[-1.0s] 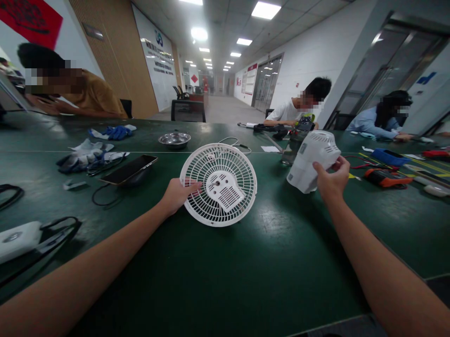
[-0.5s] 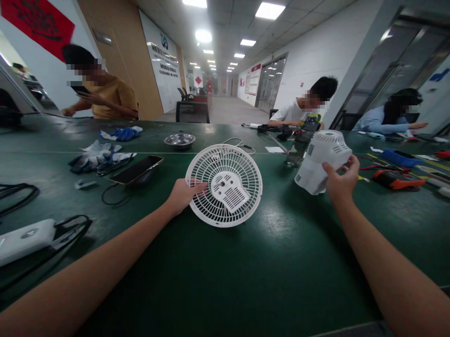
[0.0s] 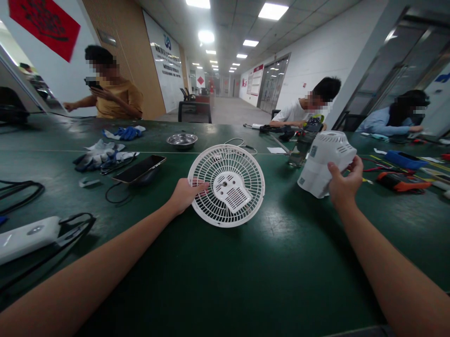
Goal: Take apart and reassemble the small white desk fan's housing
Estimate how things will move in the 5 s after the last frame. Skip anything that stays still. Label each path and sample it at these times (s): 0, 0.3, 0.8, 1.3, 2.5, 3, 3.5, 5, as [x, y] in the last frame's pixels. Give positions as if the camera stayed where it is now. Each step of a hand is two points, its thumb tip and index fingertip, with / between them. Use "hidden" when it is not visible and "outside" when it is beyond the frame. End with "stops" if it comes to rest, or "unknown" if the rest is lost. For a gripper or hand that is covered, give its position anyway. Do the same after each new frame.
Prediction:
white fan grille with motor: [226, 185] [227, 185] [226, 186] [227, 186] [228, 185] [229, 185] [228, 185] [220, 209]
white vented motor cover: [335, 152] [337, 152] [335, 151] [340, 152] [268, 173] [265, 175] [256, 175] [256, 175]
right hand: [329, 165]/[351, 154] [328, 166]/[353, 155] [327, 166]/[348, 154] [330, 165]/[352, 155] [266, 181]/[277, 170] [259, 187]/[269, 168] [252, 191]/[248, 189] [242, 212]/[253, 193]

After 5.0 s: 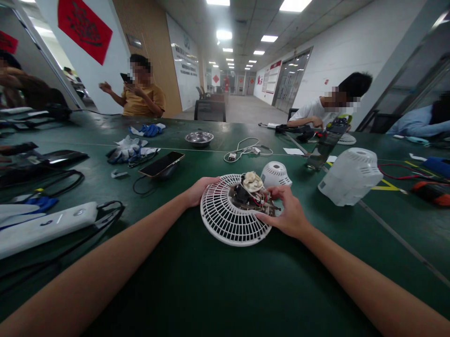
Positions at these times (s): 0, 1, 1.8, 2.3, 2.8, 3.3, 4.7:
white fan grille with motor: [236, 208] [238, 208] [238, 207] [239, 205] [239, 207] [240, 207] [240, 216]
white vented motor cover: [276, 177] [277, 178] [279, 175] [279, 180] [277, 180] [277, 181] [260, 205]
left hand: [221, 179]/[226, 183] [222, 180]/[226, 184] [223, 181]/[225, 185] [224, 177]/[221, 185] [222, 179]/[217, 189] [223, 179]/[220, 188] [245, 194]/[246, 186]
right hand: [259, 213]/[272, 195] [277, 190]/[286, 171] [293, 175]/[287, 174] [289, 182]/[287, 174] [289, 182]/[287, 169] [292, 181]/[285, 168] [264, 211]/[268, 175]

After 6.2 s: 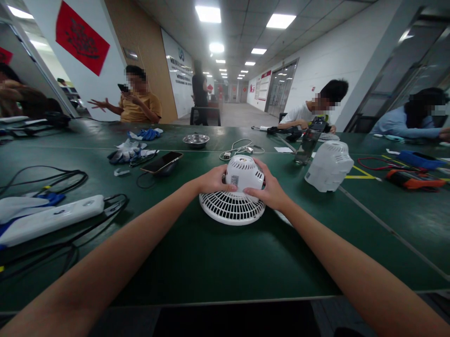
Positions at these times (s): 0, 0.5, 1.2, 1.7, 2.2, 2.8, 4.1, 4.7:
white fan grille with motor: [233, 200] [233, 199] [239, 199] [239, 199] [240, 195] [240, 191] stops
white vented motor cover: [244, 176] [245, 176] [244, 174] [244, 177] [248, 172] stops
left hand: [235, 189]/[239, 171] [235, 189]/[239, 171] [243, 195]/[241, 157] [240, 202]/[243, 159] [231, 176]/[231, 157] [221, 171]/[222, 170] stops
right hand: [246, 190]/[253, 158] [249, 189]/[255, 157] [257, 191]/[252, 160] [256, 193]/[251, 163] [251, 188]/[257, 156] [255, 187]/[262, 160] stops

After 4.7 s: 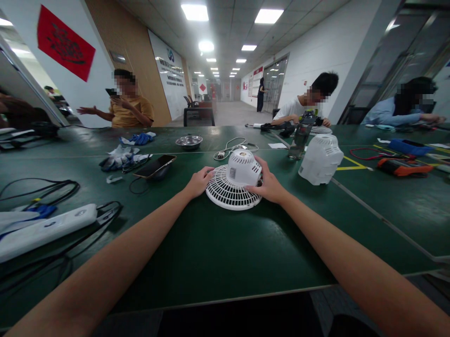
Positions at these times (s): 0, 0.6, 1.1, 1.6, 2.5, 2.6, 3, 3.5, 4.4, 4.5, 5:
white fan grille with motor: [234, 190] [233, 189] [238, 168] [235, 175] [231, 175] stops
stack of white motor covers: [321, 159] [321, 159] [321, 159] [321, 159] [320, 158] [320, 156] [317, 156] [316, 154] [317, 153] [322, 147] [300, 144]
white vented motor cover: [244, 168] [245, 168] [251, 167] [265, 168] [286, 169] stops
right hand: [247, 188]/[254, 156] [246, 186]/[255, 155] [258, 167]/[244, 171] unknown

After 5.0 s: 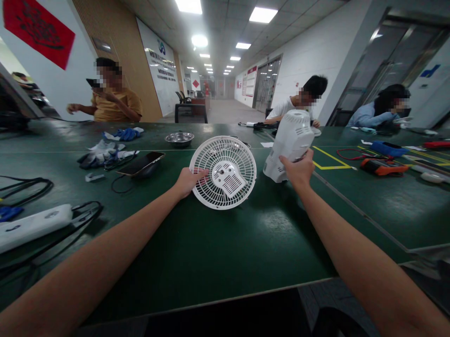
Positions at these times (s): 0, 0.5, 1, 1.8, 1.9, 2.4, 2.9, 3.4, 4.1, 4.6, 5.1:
white fan grille with motor: [223, 172] [223, 173] [223, 172] [223, 172] [224, 172] [224, 173] [224, 173] [224, 172] [228, 167] [223, 182] [218, 192]
stack of white motor covers: [291, 142] [298, 145] [307, 151] [302, 160] stops
white vented motor cover: hidden hidden hidden [309, 132] [288, 137] [261, 163] [258, 164] [255, 159] stops
left hand: [208, 171]/[208, 169] [209, 171]/[208, 169] [209, 171]/[208, 170] [209, 171]/[208, 170] [209, 171]/[208, 170] [209, 171]/[208, 170] [209, 171]/[208, 170] [209, 172]/[208, 171] [207, 164]/[208, 166] [196, 160]/[206, 169] [205, 171]/[209, 172]
right hand: [281, 157]/[300, 150] [288, 159]/[308, 151] [302, 158]/[323, 151] [299, 153]/[325, 138] [286, 157]/[306, 142] [260, 174]/[271, 167] [258, 166]/[260, 168] [240, 173]/[234, 181] [251, 166]/[255, 169] [243, 177]/[257, 168] [240, 183]/[244, 167]

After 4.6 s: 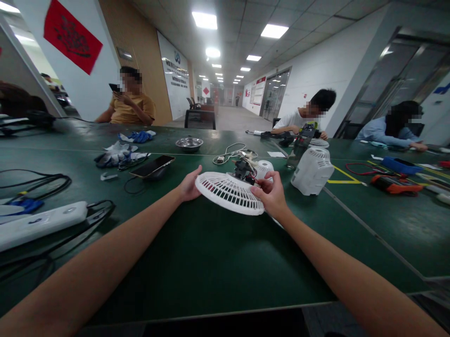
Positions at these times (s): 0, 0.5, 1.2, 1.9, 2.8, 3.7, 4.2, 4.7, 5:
white fan grille with motor: [231, 190] [224, 200] stops
white vented motor cover: [264, 171] [264, 171] [262, 173] [238, 177] [233, 183] stops
left hand: [205, 167]/[214, 176] [213, 178]/[217, 179] stops
right hand: [251, 187]/[265, 179] [247, 193]/[252, 177] [270, 171]/[274, 170] [246, 190]/[257, 162] [242, 194]/[248, 169] [244, 191]/[248, 167] [243, 193]/[248, 167] [242, 195]/[246, 165] [241, 197]/[247, 164]

